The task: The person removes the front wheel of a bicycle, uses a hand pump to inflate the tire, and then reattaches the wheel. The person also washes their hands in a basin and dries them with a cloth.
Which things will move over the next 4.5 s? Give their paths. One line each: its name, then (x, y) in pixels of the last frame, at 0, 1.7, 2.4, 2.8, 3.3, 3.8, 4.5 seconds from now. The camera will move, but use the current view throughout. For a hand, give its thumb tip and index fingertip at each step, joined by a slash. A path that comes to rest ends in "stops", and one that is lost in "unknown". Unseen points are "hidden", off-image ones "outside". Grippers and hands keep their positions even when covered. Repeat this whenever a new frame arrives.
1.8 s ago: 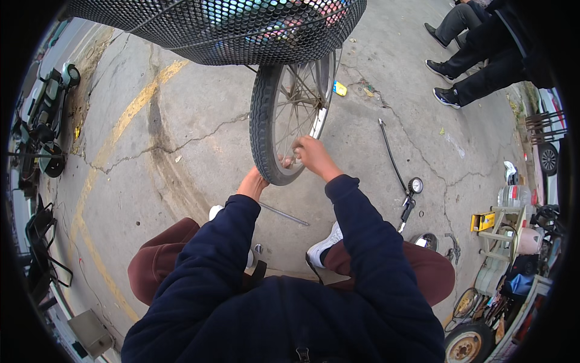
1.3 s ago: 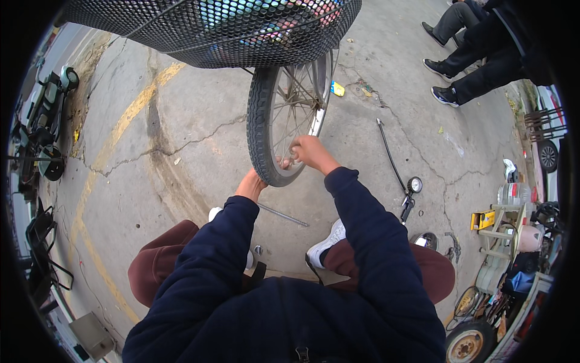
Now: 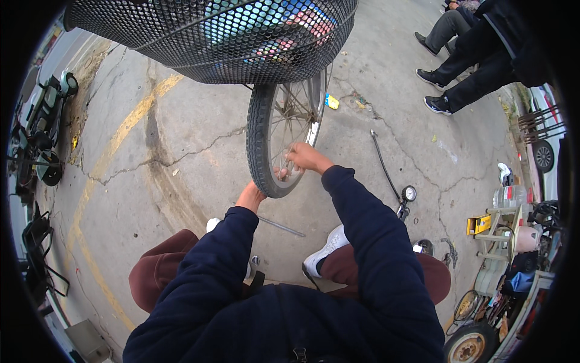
left hand: (285, 170)/(287, 175) (288, 173)/(288, 171) (291, 173)/(292, 161) (291, 175)/(293, 164) (287, 172)/(291, 166) (292, 170)/(296, 170) (292, 174)/(296, 167)
right hand: (283, 155)/(290, 159) (289, 155)/(287, 160) (285, 155)/(287, 161) (288, 154)/(288, 160) (288, 160)/(288, 157) (288, 163)/(287, 162) (291, 165)/(290, 172)

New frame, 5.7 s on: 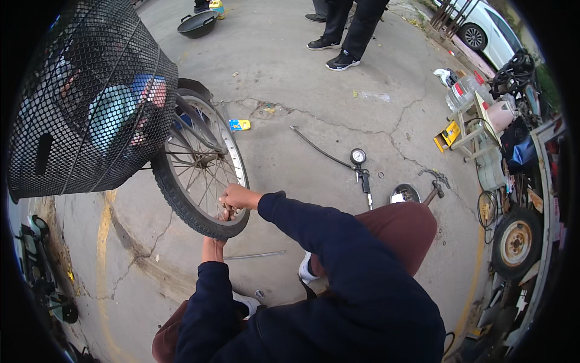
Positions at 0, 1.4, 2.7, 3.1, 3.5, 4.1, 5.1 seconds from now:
tire inflator with gauge and hose: (360, 166) (360, 166) (313, 140) (320, 140) (286, 168) (273, 187) (242, 179)
left hand: (225, 210)/(229, 208) (219, 211)/(223, 212) (215, 213)/(222, 219) (213, 212)/(221, 216) (204, 220)/(211, 220) (218, 229)/(206, 219) (225, 229)/(214, 220)
right hand: (221, 201)/(226, 206) (392, 179)/(384, 172) (317, 142)/(313, 141) (321, 142)/(323, 141) (269, 170)/(266, 170) (231, 191)/(229, 192) (211, 195)/(219, 192)

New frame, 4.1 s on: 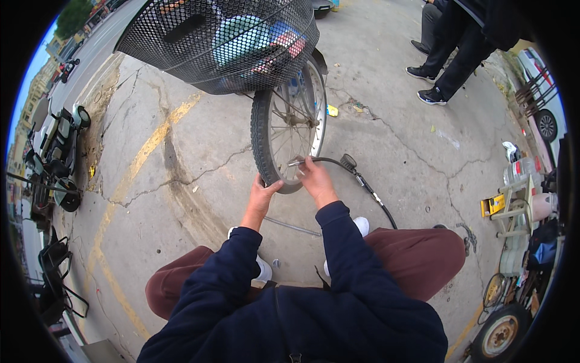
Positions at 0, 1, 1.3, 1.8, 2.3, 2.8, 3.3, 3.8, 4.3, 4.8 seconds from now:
tire inflator with gauge and hose: (350, 167) (326, 151) (327, 153) (330, 153) (331, 153) (336, 153) (332, 159) (341, 155) stops
left hand: (283, 181)/(274, 169) (285, 186)/(279, 174) (285, 188)/(279, 174) (280, 183)/(271, 173) (275, 182)/(269, 178) (275, 182)/(268, 177) (269, 176)/(263, 175) (265, 175)/(259, 172) stops
right hand: (309, 155)/(305, 156) (287, 152)/(294, 153) (285, 154)/(293, 157) (281, 153)/(289, 158) (281, 151)/(288, 155) (286, 149)/(289, 161) (335, 174)/(343, 178) (341, 172)/(343, 177) stops

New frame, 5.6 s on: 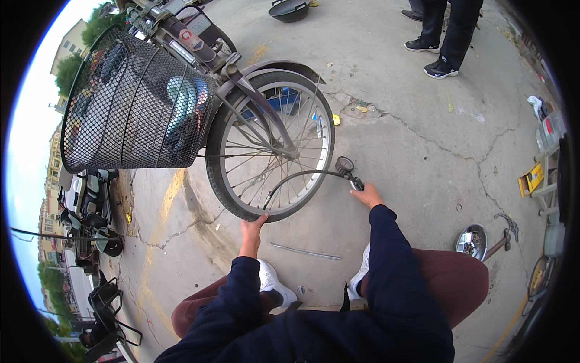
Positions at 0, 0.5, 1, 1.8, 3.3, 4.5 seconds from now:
cycle front wheel with fork and basket: (271, 145) (272, 136) (277, 133) (279, 139) stops
tire inflator with gauge and hose: (348, 173) (350, 179) (352, 182) (346, 191) stops
left hand: (266, 214)/(260, 210) (246, 187)/(245, 185) (246, 179)/(250, 177) (260, 242)/(262, 218) (267, 303)/(283, 286) unknown
right hand: (351, 192)/(362, 191) (365, 198)/(367, 192) (370, 203)/(371, 191) (375, 146)/(375, 134) outside unknown

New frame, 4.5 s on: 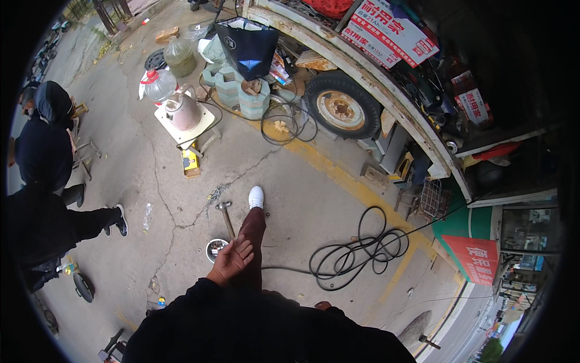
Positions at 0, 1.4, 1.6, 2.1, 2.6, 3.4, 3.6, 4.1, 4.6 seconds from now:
yellow extension socket with cord: (281, 126) (284, 145) (311, 122) (487, 141) (473, 160) (454, 141) (457, 151) (462, 158) (453, 153)
power plug with black cable: hidden hidden hidden hidden hidden (468, 184) (464, 178) (472, 180) (452, 185)
left hand: (231, 241)/(242, 237) (283, 185)/(292, 192) (300, 165)/(309, 175) (395, 170)/(397, 176) (477, 150)/(471, 162) (469, 140)/(461, 133) (470, 150)/(462, 141) (475, 158)/(465, 151) (468, 150)/(459, 146)
right hand: (313, 308)/(313, 310) (296, 156)/(300, 162) (341, 140)/(343, 150) (502, 174)/(491, 176) (489, 174)/(482, 175) (466, 180)/(464, 181) (464, 173)/(464, 174) (473, 181)/(473, 181) (453, 183)/(450, 186)

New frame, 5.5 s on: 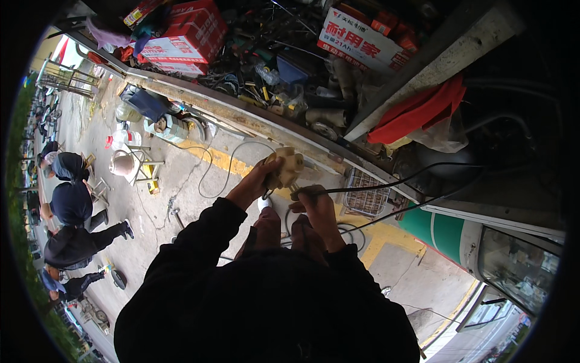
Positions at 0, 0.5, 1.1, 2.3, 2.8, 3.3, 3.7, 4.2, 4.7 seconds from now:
yellow extension socket with cord: (285, 167) (291, 173) (304, 179) (374, 150) hidden hidden hidden hidden hidden
power plug with black cable: (296, 193) (303, 197) (320, 196) hidden hidden hidden hidden hidden hidden
left hand: (279, 157)/(290, 156) (288, 168)/(295, 163) (311, 175)/(311, 170) (199, 251)/(204, 247) (182, 304)/(185, 301) (176, 322)/(181, 325) (185, 338)/(194, 342) (175, 341)/(182, 340) (161, 333)/(162, 330)
right hand: (302, 195)/(303, 191) (309, 197)/(311, 193) (324, 195)/(323, 193) (327, 204)/(326, 208) (201, 194)/(206, 190) (165, 239)/(169, 235) (154, 271)/(157, 267) (165, 277)/(168, 273) (163, 292)/(165, 289)

